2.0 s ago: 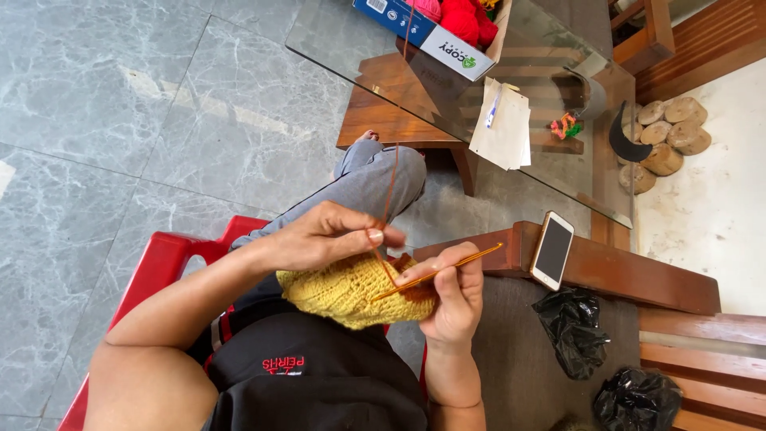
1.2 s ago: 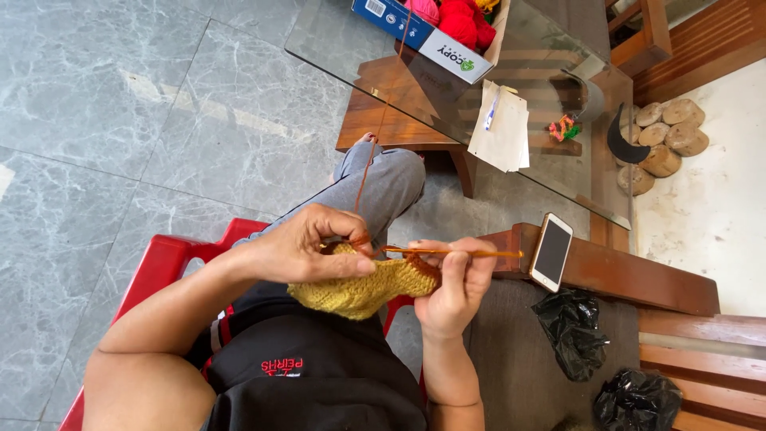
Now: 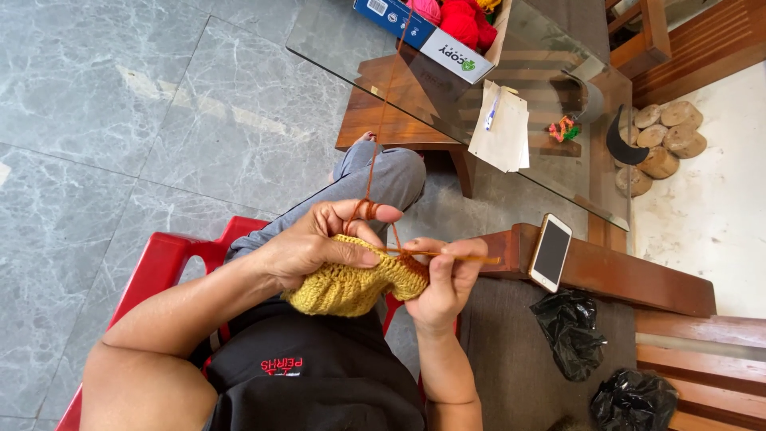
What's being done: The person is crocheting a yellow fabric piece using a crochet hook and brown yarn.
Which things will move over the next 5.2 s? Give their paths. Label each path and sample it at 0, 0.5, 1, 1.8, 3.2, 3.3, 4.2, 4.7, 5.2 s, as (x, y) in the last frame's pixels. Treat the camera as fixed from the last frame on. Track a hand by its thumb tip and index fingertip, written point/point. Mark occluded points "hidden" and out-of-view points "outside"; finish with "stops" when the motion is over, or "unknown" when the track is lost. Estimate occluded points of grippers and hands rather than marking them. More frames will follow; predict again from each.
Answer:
yellow crocheted piece with brown edge: (353, 285) (351, 286) (351, 287) (343, 274) (343, 282) (342, 281) (341, 288) (338, 277) (336, 287)
gold crochet hook: (438, 255) (449, 259) (442, 246) (396, 257) (398, 253) (403, 257) (398, 271) (434, 273) (429, 287)
brown yarn strand: (367, 206) (358, 207) (360, 207) (358, 195) (359, 184) (362, 190) (358, 196) (358, 192) (361, 201)
left hand: (378, 263)/(394, 217) (374, 256)/(386, 219) (375, 262)/(388, 219) (374, 240)/(379, 198) (386, 266)/(382, 171) (384, 265)/(390, 180) (388, 258)/(386, 183) (371, 249)/(388, 191) (369, 266)/(395, 203)
right hand: (448, 253)/(449, 252) (463, 255)/(463, 258) (460, 243)/(458, 240) (389, 266)/(395, 272) (392, 260)/(396, 261) (403, 263)/(407, 267) (388, 268)/(396, 274) (442, 281)/(438, 277) (432, 295)/(435, 290)

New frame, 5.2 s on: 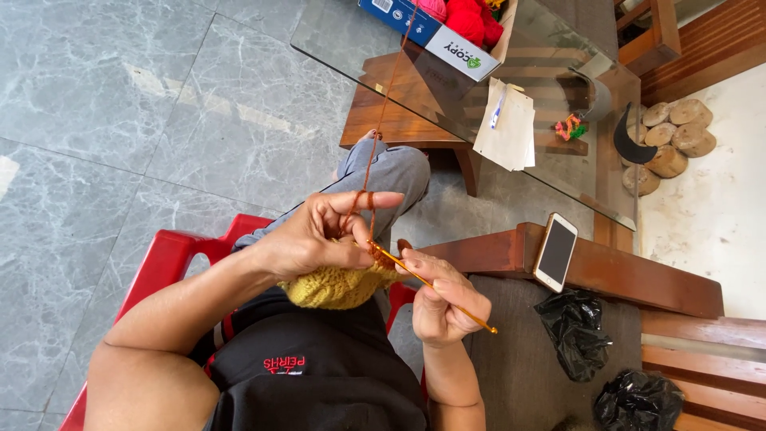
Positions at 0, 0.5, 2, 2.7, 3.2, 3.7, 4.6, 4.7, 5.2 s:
yellow crocheted piece with brown edge: (339, 285) (337, 283) (365, 153) (357, 209) (356, 209) (360, 206) (351, 241) stops
gold crochet hook: (432, 286) (448, 289) (452, 230) (433, 205) (430, 206) (432, 216) (449, 227) (445, 221) (454, 219)
brown yarn strand: (364, 199) (358, 205) (358, 161) (384, 172) (384, 166) (353, 167) (365, 158) (361, 156) (358, 160)
left hand: (372, 265)/(398, 201) (363, 263)/(390, 213) (401, 218)/(385, 221) (379, 196)/(382, 195) (352, 177)/(366, 179) (346, 158)/(344, 165) (391, 237)/(385, 139) (385, 234)/(383, 141) (382, 227)/(383, 155)
right hand: (435, 294)/(438, 290) (459, 297)/(460, 291) (483, 202)/(452, 202) (410, 201)/(404, 193) (409, 205)/(407, 197) (407, 214)/(403, 207) (441, 225)/(441, 224) (443, 220)/(438, 218) (448, 219)/(445, 216)

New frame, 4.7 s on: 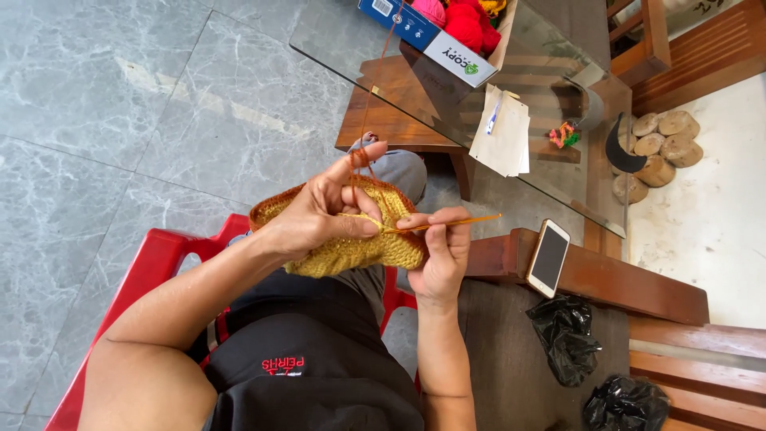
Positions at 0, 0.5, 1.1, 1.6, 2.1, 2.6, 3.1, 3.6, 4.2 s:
gold crochet hook: (442, 224) (450, 223) (421, 259) (458, 242) (433, 244) (438, 255) (407, 240) (446, 266) (434, 250)
brown yarn strand: (359, 157) (355, 161) (362, 168) (361, 166) (353, 164) (355, 165) (359, 175) (360, 177) (371, 188)
left hand: (382, 236)/(381, 143) (379, 229)/(381, 156) (381, 230)/(381, 162) (383, 250)/(383, 156) (387, 238)/(369, 148) (380, 241)/(378, 156) (388, 245)/(379, 164) (367, 234)/(388, 173) (392, 257)/(398, 177)
right hand: (439, 223)/(435, 221) (445, 222)/(442, 220) (402, 243)/(398, 245) (441, 234)/(438, 231) (421, 239)/(414, 228) (430, 249)/(427, 244) (398, 240)/(398, 240) (447, 269)/(440, 262) (422, 245)/(421, 241)

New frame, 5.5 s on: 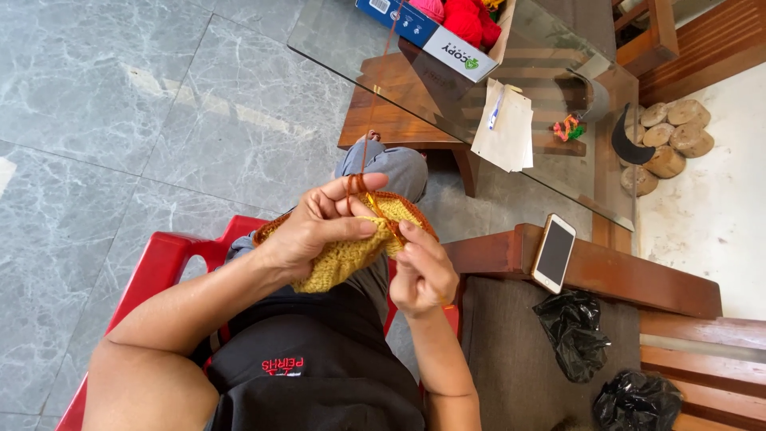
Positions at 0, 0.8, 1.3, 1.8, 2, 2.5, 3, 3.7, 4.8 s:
yellow crocheted piece with brown edge: (349, 249) (348, 247) (346, 245) (351, 243) (346, 249) (346, 249) (344, 254) (346, 264) (336, 271)
gold crochet hook: (402, 239) (436, 243) (428, 256) (391, 242) (428, 263) (421, 263) (424, 271) (431, 276) (386, 243)
brown yarn strand: (357, 183) (361, 186) (343, 157) (341, 162) (339, 154) (346, 165) (350, 162) (361, 181) (356, 183)
left hand: (373, 228)/(380, 182) (359, 194)/(364, 186) (386, 256)/(349, 134) (381, 248)/(352, 144) (373, 243)/(352, 136) (381, 242)/(363, 150) (373, 250)/(371, 149) (383, 264)/(387, 169) (378, 242)/(381, 178)
right hand: (403, 252)/(406, 250) (441, 242)/(441, 242) (428, 258)/(433, 254) (389, 255)/(393, 256) (426, 261)/(435, 257) (413, 259)/(406, 274) (426, 281)/(428, 273) (421, 267)/(428, 263) (386, 262)/(378, 263)

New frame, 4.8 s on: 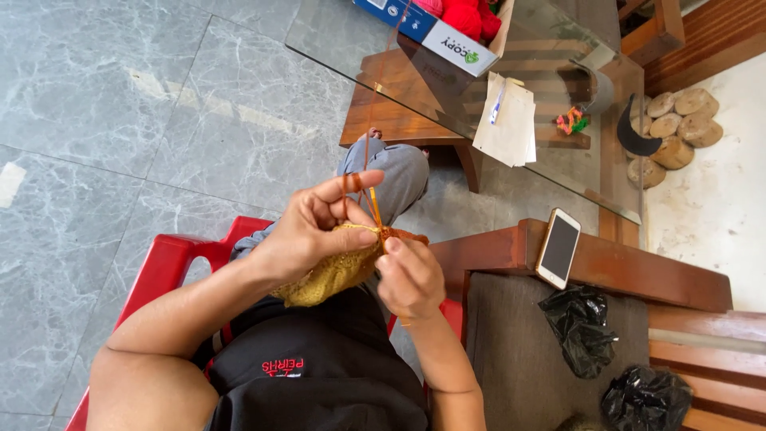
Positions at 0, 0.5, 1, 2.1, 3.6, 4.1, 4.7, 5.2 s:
gold crochet hook: (385, 242) (445, 240) (447, 261) (399, 250) (422, 247) (395, 238) (436, 248) (435, 239)
brown yarn strand: (353, 182) (354, 193) (350, 187) (340, 178) (357, 186) (359, 186) (358, 197) (330, 187)
left hand: (376, 241)/(379, 176) (378, 239)/(382, 195) (377, 236)/(378, 187) (381, 240)/(366, 158) (380, 232)/(383, 178) (385, 248)/(386, 177) (380, 251)/(387, 201) (340, 195)/(331, 201)
right hand: (386, 261)/(378, 262) (451, 242)/(450, 238) (453, 255)/(434, 258) (394, 262)/(397, 260) (423, 250)/(428, 250) (398, 256)/(397, 258) (437, 250)/(439, 247) (445, 235)/(446, 235)

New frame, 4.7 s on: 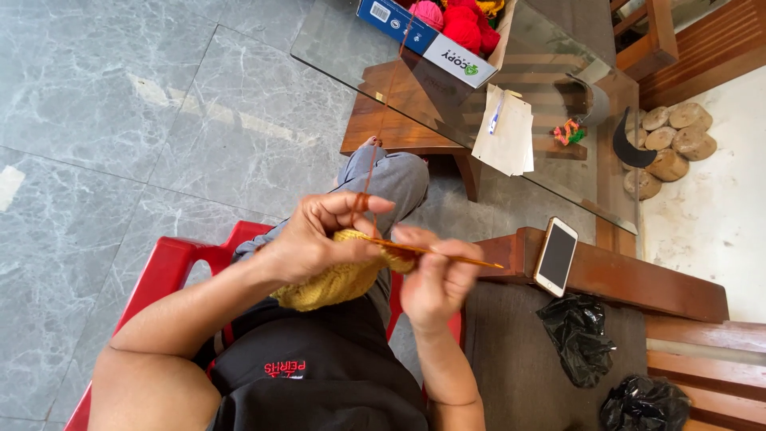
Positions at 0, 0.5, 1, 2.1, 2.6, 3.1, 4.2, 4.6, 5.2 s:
gold crochet hook: (436, 254) (435, 245) (413, 260) (448, 272) (417, 259) (441, 244) (451, 263) (440, 249) (410, 258)
brown yarn strand: (360, 202) (333, 192) (344, 166) (359, 181) (358, 187) (360, 193) (358, 197) (354, 173) (354, 177)
left hand: (381, 255)/(389, 207) (342, 201)/(334, 207) (388, 248)/(352, 146) (361, 252)/(382, 173) (387, 263)/(384, 175) (377, 260)/(393, 190) (378, 246)/(388, 198) (385, 257)/(378, 153) (384, 260)/(378, 161)
right hand: (437, 255)/(439, 253) (444, 241)/(446, 241) (418, 270)/(429, 265) (456, 278)/(455, 273) (417, 259)/(414, 259) (454, 245)/(451, 244) (455, 267)/(457, 267) (442, 248)/(444, 246) (413, 261)/(409, 269)

